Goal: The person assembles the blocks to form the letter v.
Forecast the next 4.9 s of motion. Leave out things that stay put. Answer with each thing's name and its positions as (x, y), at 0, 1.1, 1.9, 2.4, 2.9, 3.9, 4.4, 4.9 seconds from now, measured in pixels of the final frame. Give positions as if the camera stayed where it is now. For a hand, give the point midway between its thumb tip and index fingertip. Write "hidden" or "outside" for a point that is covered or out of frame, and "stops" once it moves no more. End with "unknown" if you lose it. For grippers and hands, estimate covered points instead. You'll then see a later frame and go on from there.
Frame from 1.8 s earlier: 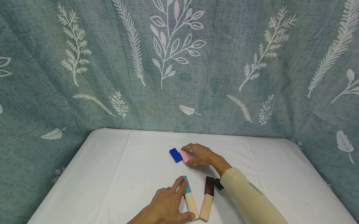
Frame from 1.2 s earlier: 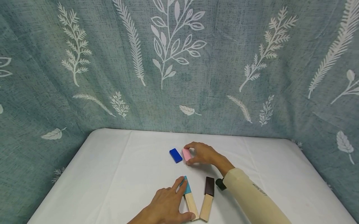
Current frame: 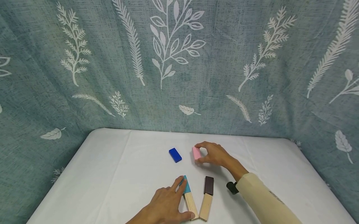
pink block: (197, 154) (207, 161) (210, 167) (211, 170) stops
left hand: (194, 193) (194, 194) (195, 194) (195, 194) (198, 194) (210, 209) stops
right hand: (199, 152) (209, 159) (212, 165) (212, 167) stops

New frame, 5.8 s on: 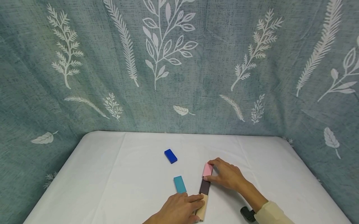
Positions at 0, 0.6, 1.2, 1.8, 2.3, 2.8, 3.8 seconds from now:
left hand: (206, 208) (207, 206) (201, 198) (189, 183) (181, 172) (175, 165) (174, 154)
right hand: (209, 168) (209, 167) (206, 171) (200, 181) (200, 184) (201, 186) unknown

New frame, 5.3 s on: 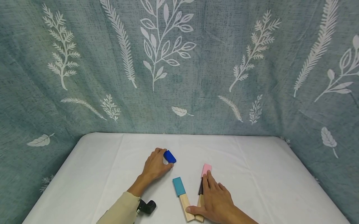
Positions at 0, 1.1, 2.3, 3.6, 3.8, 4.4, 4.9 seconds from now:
dark blue block: (170, 157) (173, 164) (173, 171) stops
left hand: (174, 155) (178, 162) (179, 168) (180, 166) (183, 170) (188, 188) (189, 189)

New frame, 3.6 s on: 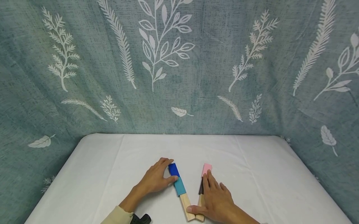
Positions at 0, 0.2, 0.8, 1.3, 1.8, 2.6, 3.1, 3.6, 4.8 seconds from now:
left hand: (180, 166) (183, 170) (188, 188) (189, 189) stops

